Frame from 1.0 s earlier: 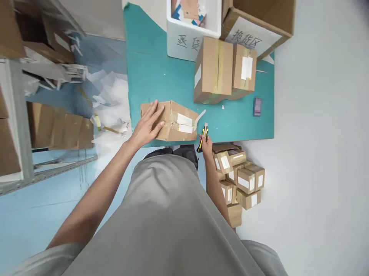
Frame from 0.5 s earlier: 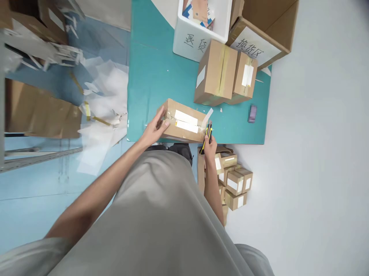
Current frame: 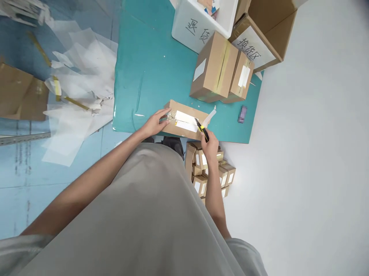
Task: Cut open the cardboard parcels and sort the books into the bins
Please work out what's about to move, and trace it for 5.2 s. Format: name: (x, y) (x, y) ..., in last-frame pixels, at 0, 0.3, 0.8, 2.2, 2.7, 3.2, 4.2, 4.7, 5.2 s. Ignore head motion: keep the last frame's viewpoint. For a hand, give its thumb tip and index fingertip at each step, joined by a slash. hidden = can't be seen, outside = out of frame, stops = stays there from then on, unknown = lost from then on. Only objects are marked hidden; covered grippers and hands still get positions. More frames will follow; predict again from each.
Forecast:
small cardboard parcel with white labels: (184, 121) (183, 120) (183, 121) (185, 127) (176, 120) (192, 116) stops
yellow and black utility knife: (202, 130) (184, 121) (181, 120) (219, 147) (217, 135) (214, 122) (184, 121) (183, 122) (181, 123)
left hand: (171, 122)/(172, 108) (171, 122)/(172, 109) (170, 122)/(172, 109) (173, 123)/(174, 112) (153, 111)/(152, 103) (174, 123)/(174, 110) (178, 104)/(183, 101) stops
right hand: (203, 134)/(203, 128) (185, 125)/(184, 118) (187, 123)/(183, 118) (220, 150)/(219, 145) unknown

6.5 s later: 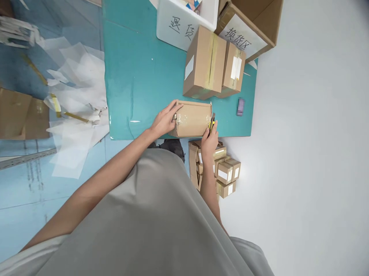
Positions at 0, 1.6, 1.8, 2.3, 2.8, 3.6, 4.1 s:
yellow and black utility knife: (212, 124) hidden (208, 135) (209, 133) (207, 136) (207, 127) (207, 122)
left hand: (173, 122)/(183, 105) (203, 136)/(208, 121) (203, 136)/(208, 121) (204, 137)/(209, 122) (205, 137)/(207, 121) (173, 128)/(162, 106) (171, 124)/(167, 113)

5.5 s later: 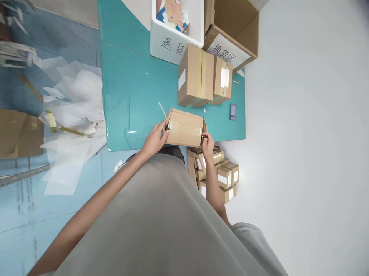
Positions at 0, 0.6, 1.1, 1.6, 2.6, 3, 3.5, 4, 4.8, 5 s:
small cardboard parcel with white labels: (185, 129) (186, 130) (178, 126) (173, 126) (163, 126) (163, 123) (165, 128) (165, 119) (161, 123) (162, 121)
left hand: (169, 132)/(167, 121) (156, 122)/(158, 128) (155, 119)/(152, 126) unknown
right hand: (206, 138)/(203, 136) (204, 134)/(212, 130) (205, 132)/(204, 129) (191, 128)/(189, 127) (174, 123)/(184, 110) (169, 119)/(182, 104) (193, 130)/(199, 123) (188, 136)/(188, 132) (175, 146)/(177, 133) (175, 146)/(177, 133)

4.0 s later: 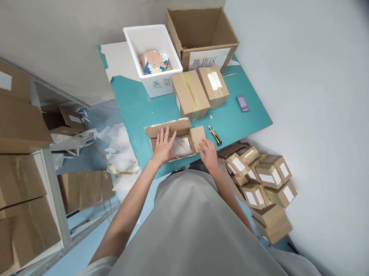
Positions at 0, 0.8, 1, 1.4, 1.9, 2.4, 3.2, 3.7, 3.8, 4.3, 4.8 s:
small cardboard parcel with white labels: (174, 143) (174, 146) (172, 146) (171, 147) (169, 149) (168, 155) (171, 160) (168, 154) (168, 154) (170, 162) (144, 174)
white foam wrapping sheet: (180, 146) (180, 146) (180, 146) (180, 146) (180, 146) (180, 146) (180, 146) (169, 153) (169, 152) (186, 129) (152, 147)
left hand: (176, 158)/(175, 133) (175, 160)/(174, 133) (165, 154)/(165, 137) (165, 149)/(163, 136) (156, 150)/(153, 134) (142, 158)/(139, 136) (157, 157)/(162, 154) (153, 153)/(159, 140) (153, 153)/(159, 139) (164, 149)/(168, 146) (142, 158)/(143, 149)
right hand: (199, 149)/(198, 145) (193, 161)/(191, 149) (193, 161)/(191, 149) (192, 160)/(191, 148) (191, 159)/(191, 144) (198, 158)/(198, 139) (182, 160)/(178, 151) (178, 152)/(177, 151) (179, 151)/(178, 151) (200, 134)/(197, 126) (163, 163)/(152, 157)

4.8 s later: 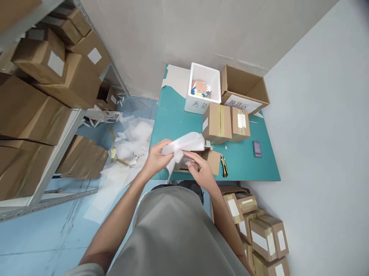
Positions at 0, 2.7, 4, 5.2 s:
green and yellow illustrated book: (187, 163) (193, 151) (213, 134) (265, 117)
right hand: (189, 163)/(182, 154) (205, 148)/(203, 147) (233, 138)/(226, 132) (253, 121)/(241, 117)

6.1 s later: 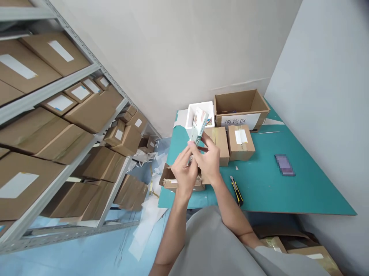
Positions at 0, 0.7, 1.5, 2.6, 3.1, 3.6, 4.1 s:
green and yellow illustrated book: (198, 130) (192, 134) (191, 135) (213, 140) (188, 140) (184, 146) (207, 160)
left hand: (196, 154)/(196, 145) (183, 148)/(181, 142) (180, 145)/(178, 143) (217, 157)/(217, 151) (183, 145)/(183, 143) unknown
right hand: (193, 143)/(194, 133) (202, 137)/(202, 126) (202, 136)/(202, 125) (204, 142)/(197, 143) (199, 141)/(197, 132) (187, 153)/(183, 142) (204, 185)/(207, 165)

